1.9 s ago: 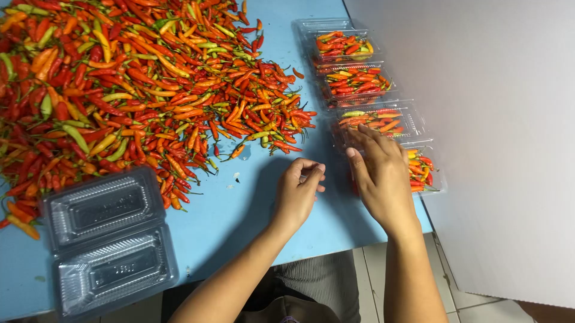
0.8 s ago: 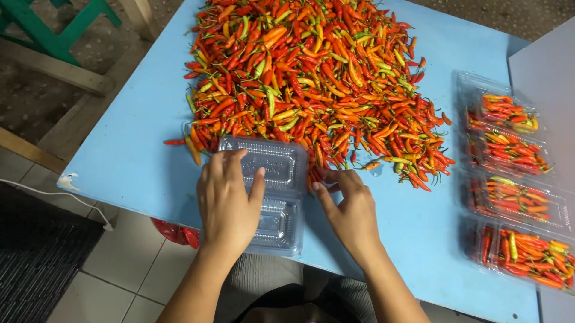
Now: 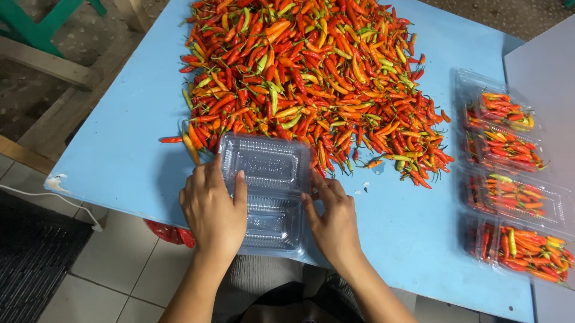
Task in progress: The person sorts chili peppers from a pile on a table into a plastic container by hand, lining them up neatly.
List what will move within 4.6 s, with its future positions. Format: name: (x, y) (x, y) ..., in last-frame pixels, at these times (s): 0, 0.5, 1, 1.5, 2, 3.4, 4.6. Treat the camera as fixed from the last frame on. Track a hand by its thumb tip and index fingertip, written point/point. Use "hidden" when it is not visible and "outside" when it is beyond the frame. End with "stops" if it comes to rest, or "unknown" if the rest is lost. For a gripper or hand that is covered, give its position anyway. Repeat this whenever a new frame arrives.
single clear plastic clamshell container: (261, 193) (263, 192) (262, 194) (265, 194) (266, 193) (315, 195) (377, 222)
left hand: (240, 174)/(220, 157) (243, 176)/(225, 162) (244, 177)/(227, 162) (239, 175)/(223, 155) (224, 166)/(214, 167) (253, 226)/(247, 183) (254, 155)/(257, 139)
right hand: (306, 195)/(314, 169) (311, 194)/(315, 170) (310, 194)/(316, 174) (311, 181)/(310, 180) (309, 182)/(307, 186) (350, 206)/(360, 203) (403, 188)/(411, 177)

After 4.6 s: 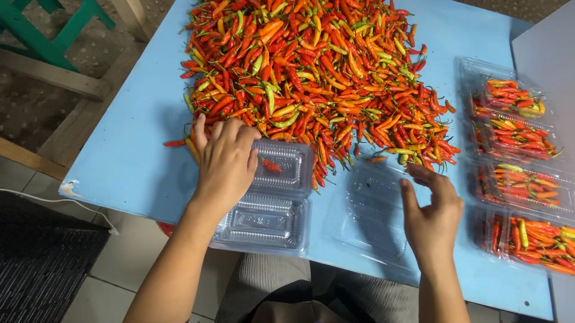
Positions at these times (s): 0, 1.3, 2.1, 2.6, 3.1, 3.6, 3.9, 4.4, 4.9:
single clear plastic clamshell container: (377, 215) (398, 206) (391, 210) (400, 209) (400, 211) (397, 199) (404, 199) (400, 200) (397, 200)
long red chili with green stem: hidden hidden hidden hidden hidden (408, 223) (403, 221) (404, 238) (404, 238)
left hand: (252, 154)/(254, 138) (255, 182)/(249, 186) (303, 180)/(290, 159) (389, 240)/(371, 203) (396, 271)/(372, 201) (401, 254)/(373, 187) (401, 254)/(376, 188) (396, 262)/(378, 190) (391, 260)/(376, 190)
right hand: (404, 180)/(411, 168) (278, 165)/(281, 157) (410, 212)/(420, 196) (439, 203)/(440, 194) (423, 166)/(425, 163) (405, 230)/(400, 223) (405, 225)/(399, 223) (397, 230)/(393, 224) (404, 147)/(408, 130)

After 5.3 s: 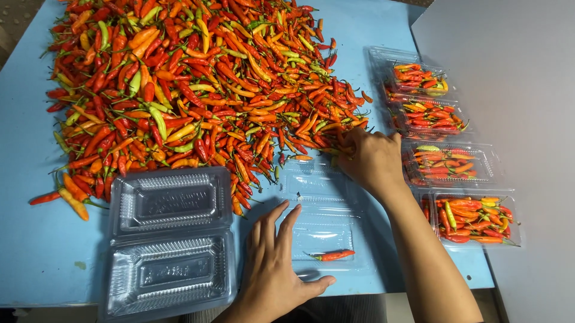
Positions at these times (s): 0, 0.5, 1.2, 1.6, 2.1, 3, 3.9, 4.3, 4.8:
pair of yellow-orange chilies: hidden (374, 134) (377, 132) (385, 136) (344, 240) (334, 238) (330, 245) (336, 243) (336, 243)
left hand: (332, 280)/(300, 206) (333, 281)/(300, 205) (334, 281)/(301, 207) (334, 280)/(300, 206) (333, 280)/(306, 219) (337, 283)/(314, 224) (338, 283)/(317, 238) (337, 278)/(312, 225) (333, 278)/(308, 225)
right hand: (342, 158)/(354, 147) (375, 139)/(386, 132) (374, 134)/(388, 130) (385, 139)/(402, 134) (349, 243)/(356, 235) (339, 253)/(338, 248) (340, 246)/(337, 240) (388, 135)/(378, 127) (371, 133)/(378, 133)

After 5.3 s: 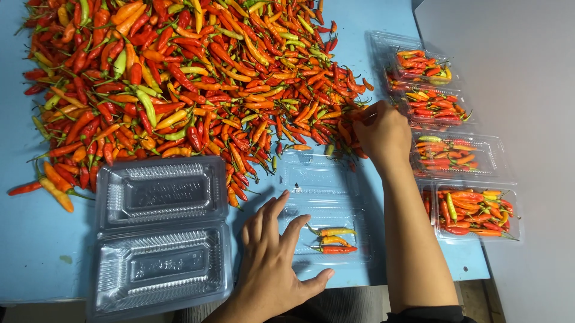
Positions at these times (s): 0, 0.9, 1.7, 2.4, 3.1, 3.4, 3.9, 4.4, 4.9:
pair of red-orange chilies: (361, 117) (344, 215) (338, 219) (344, 224) stops
small bunch of red and orange chilies: hidden hidden hidden hidden hidden hidden (343, 112) (351, 114) (359, 158)
left hand: (332, 273)/(309, 220) (336, 269)/(308, 213) (337, 269)/(313, 215) (338, 269)/(316, 207) (339, 254)/(311, 196) (337, 252)/(312, 197) (335, 251)/(312, 197) (334, 250)/(309, 196) (329, 229)/(317, 198)
right hand: (360, 122)/(364, 121) (358, 221)/(356, 214) (349, 222)/(350, 216) (350, 139)/(352, 120) (350, 127)/(348, 115) (336, 123)/(333, 117) (340, 119)/(344, 120) (351, 116)/(357, 121) (365, 161)/(361, 155)

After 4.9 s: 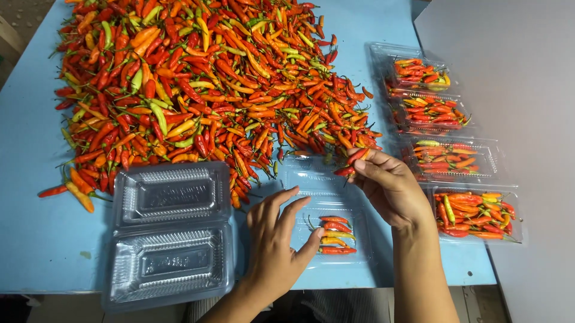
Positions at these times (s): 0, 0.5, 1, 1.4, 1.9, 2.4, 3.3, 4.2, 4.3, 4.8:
small bunch of red and orange chilies: (352, 162) (348, 198) (344, 199) (355, 210) (331, 222) stops
orange chili: hidden hidden hidden hidden hidden hidden (346, 142) (333, 219) (329, 224) (330, 224)
left hand: (320, 228)/(309, 200) (342, 210)/(334, 203) (332, 207)/(329, 203) (337, 226)/(333, 219) (314, 217)/(311, 208) (303, 216)/(297, 201) (299, 218)/(292, 202) (295, 215)/(293, 201) stops
right hand: (357, 165)/(353, 159) (345, 202)/(343, 193) (349, 203)/(353, 197) (366, 206)/(374, 203) (351, 224)/(350, 216) (363, 148)/(360, 139) (346, 139)/(345, 135) (339, 224)/(340, 222) (343, 225)/(340, 219) (344, 222)/(342, 218)

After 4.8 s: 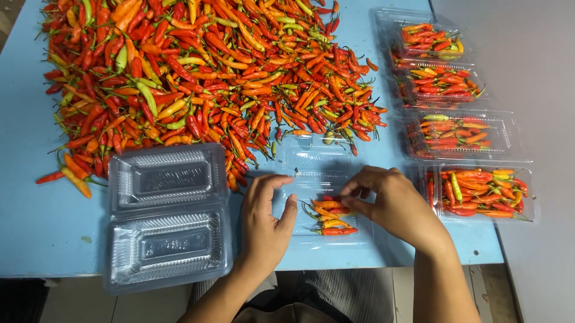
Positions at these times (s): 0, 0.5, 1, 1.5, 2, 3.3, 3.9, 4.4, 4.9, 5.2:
small orange chili: hidden hidden hidden hidden hidden hidden hidden (338, 102) (335, 138) (315, 202)
left hand: (290, 195)/(291, 182) (292, 198)/(288, 184) (291, 197)/(287, 182) (291, 198)/(288, 183) (291, 198)/(288, 182) (291, 198)/(288, 183) (290, 199)/(287, 183) (291, 199)/(288, 183) (290, 197)/(289, 183) (273, 195)/(284, 178)
right hand: (343, 202)/(341, 198) (324, 101)/(298, 90) (347, 93)/(346, 89) (347, 91)/(346, 91) (357, 81)/(350, 74) (342, 82)/(347, 81) (337, 82)/(341, 87) (332, 113)/(337, 106) (333, 145)/(331, 141) (316, 207)/(314, 200)

